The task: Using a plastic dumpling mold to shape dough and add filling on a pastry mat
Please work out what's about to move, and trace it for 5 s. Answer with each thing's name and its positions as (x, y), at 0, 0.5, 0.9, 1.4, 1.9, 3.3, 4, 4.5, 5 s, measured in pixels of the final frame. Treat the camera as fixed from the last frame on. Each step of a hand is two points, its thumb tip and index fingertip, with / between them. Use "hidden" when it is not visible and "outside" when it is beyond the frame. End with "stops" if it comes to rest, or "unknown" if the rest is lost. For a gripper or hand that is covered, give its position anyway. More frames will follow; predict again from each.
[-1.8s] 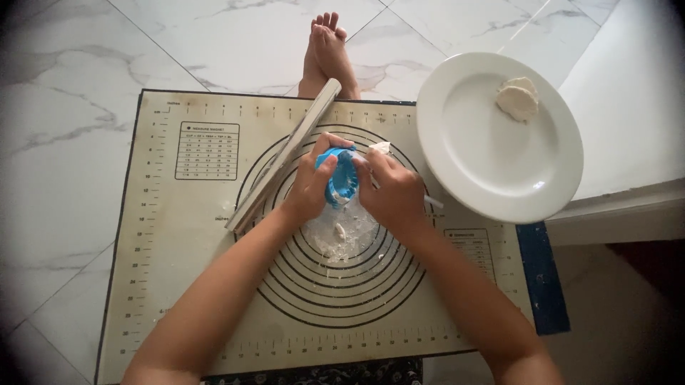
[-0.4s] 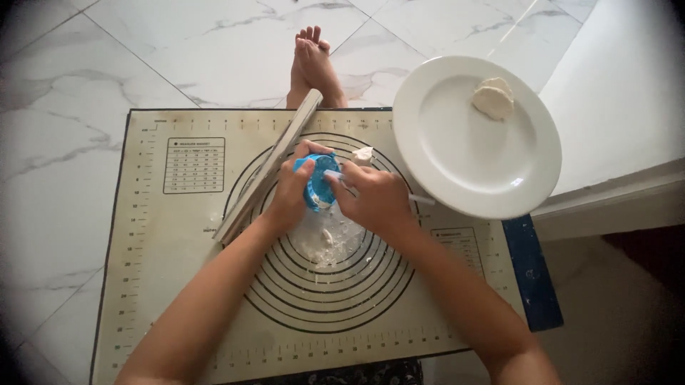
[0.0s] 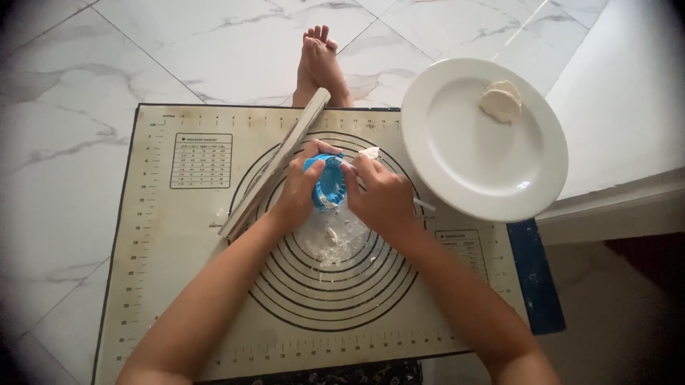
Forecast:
translucent white plastic knife: (417, 202) (419, 199) (418, 203) (413, 205) (418, 198) (415, 202) (410, 206) (400, 221) (402, 220)
right hand: (346, 168)/(353, 170) (341, 169)/(351, 173) (345, 167)/(353, 171) (340, 167)/(349, 169) (341, 169)/(352, 173) (341, 173)/(349, 175) (337, 174)/(347, 177) (334, 175)/(341, 181) (336, 175)/(341, 178)

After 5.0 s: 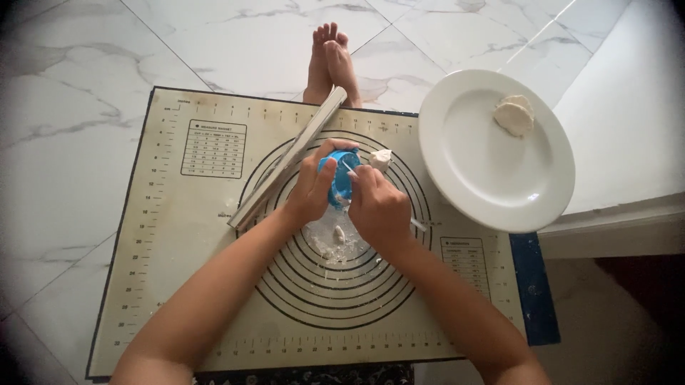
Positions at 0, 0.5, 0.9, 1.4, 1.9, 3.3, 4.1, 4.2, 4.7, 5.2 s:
blue plastic dumpling mold: (341, 175) (340, 178) (340, 179) (330, 163) (335, 169) (336, 175) stops
translucent white plastic knife: (414, 222) (415, 220) (413, 224) (410, 215) (411, 215) (408, 204) (410, 209) (409, 209) (412, 197) (414, 202)
left hand: (328, 158)/(357, 143) (333, 164)/(359, 151) (336, 165)/(360, 148) (320, 143)/(338, 126) (319, 153)/(355, 138) (327, 157)/(359, 152) (315, 151)/(354, 145) (313, 151)/(351, 144) (313, 149)/(353, 149) (319, 154)/(358, 149)
right hand: (351, 174)/(355, 177) (352, 171)/(356, 174) (350, 171)/(357, 175) (339, 187)/(339, 185) (343, 184)/(338, 187) (336, 190)/(335, 198) (340, 190)/(337, 195) (339, 191)/(337, 196) (339, 198)/(343, 206) (338, 190)/(340, 189)

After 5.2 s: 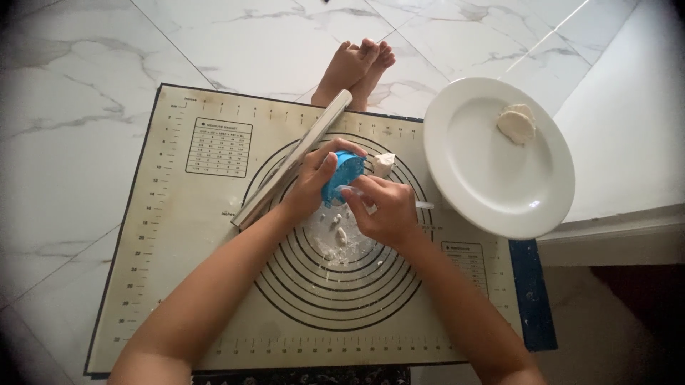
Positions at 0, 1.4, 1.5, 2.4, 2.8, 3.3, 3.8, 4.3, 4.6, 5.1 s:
blue plastic dumpling mold: (344, 175) (343, 176) (343, 176) (341, 176) (341, 175) (340, 175) (339, 176) (334, 162) stops
translucent white plastic knife: (420, 204) (416, 201) (418, 201) (424, 204) (422, 204) (412, 206) (417, 191) (420, 195) (417, 195) (410, 206)
left hand: (328, 154)/(365, 151) (321, 151)/(362, 152) (322, 153)/(364, 155) (320, 154)/(360, 150) (321, 155)/(361, 151) (319, 155)/(359, 150) (331, 162)/(362, 153) (321, 158)/(342, 129) (323, 156)/(341, 129) (323, 161)/(342, 134)
right hand: (345, 190)/(346, 190) (335, 204)/(350, 208) (341, 195)/(348, 199) (345, 193)/(351, 196) (344, 194)/(349, 198) (339, 194)/(339, 198) (338, 206)/(349, 207) (347, 195)/(349, 188) (343, 198)/(347, 188) (337, 200)/(339, 193)

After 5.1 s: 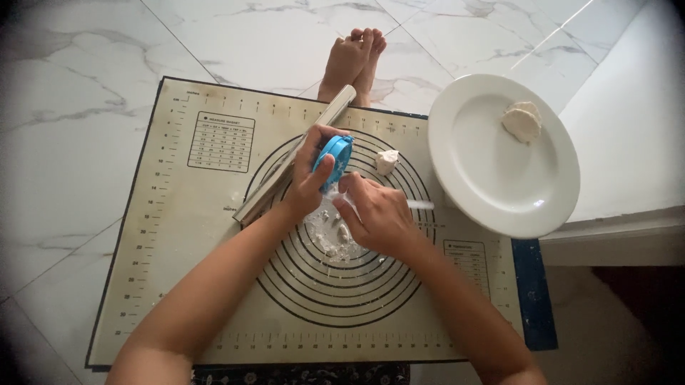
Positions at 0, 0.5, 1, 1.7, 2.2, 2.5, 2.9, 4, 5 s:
translucent white plastic knife: (413, 204) (413, 210) (412, 205) (437, 202) (415, 206) (412, 209) (422, 206) (417, 215) (424, 217)
left hand: (326, 158)/(346, 131) (333, 170)/(349, 139) (335, 167)/(353, 144) (324, 155)/(352, 140) (330, 163)/(357, 144) (336, 166)/(360, 147) (342, 163)/(358, 143) (346, 159)/(353, 143) (345, 154)/(357, 143)
right hand: (339, 197)/(341, 190) (335, 201)/(347, 208) (332, 201)/(346, 212) (361, 189)/(374, 201) (333, 205)/(345, 208) (334, 203)/(347, 215) (341, 195)/(360, 202) (338, 186)/(361, 194) (346, 181)/(364, 186)

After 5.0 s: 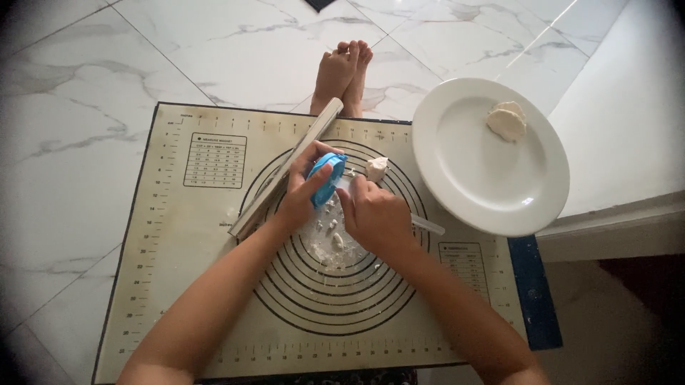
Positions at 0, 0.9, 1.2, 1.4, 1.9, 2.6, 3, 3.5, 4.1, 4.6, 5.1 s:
left hand: (333, 164)/(346, 153) (330, 166)/(346, 155) (332, 171)/(349, 159) (343, 188)/(351, 166) (322, 162)/(341, 151) (330, 173)/(347, 157) (324, 167)/(343, 152) (328, 174)/(348, 161) (329, 175)/(349, 161) (329, 176)/(353, 165) (320, 170)/(346, 156)
right hand: (338, 190)/(358, 193) (356, 177)/(360, 186) (356, 176)/(360, 187) (357, 181)/(354, 206) (354, 180)/(353, 190) (338, 195)/(340, 196) (344, 186)/(349, 194) (349, 179)/(353, 184) (349, 182)/(350, 193) (337, 195)/(342, 201) (340, 194)/(344, 200)

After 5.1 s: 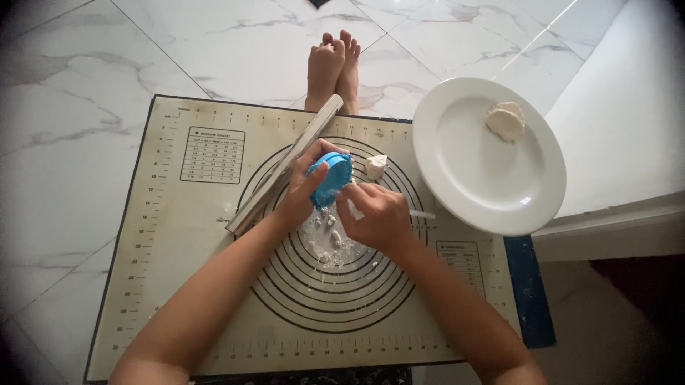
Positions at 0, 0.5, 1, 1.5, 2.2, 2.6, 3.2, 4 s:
left hand: (322, 167)/(347, 153) (319, 163)/(346, 154) (309, 156)/(348, 156) (309, 156)/(345, 151) (309, 157)/(345, 149) (319, 161)/(349, 153) (322, 166)/(351, 154) (305, 154)/(336, 143)

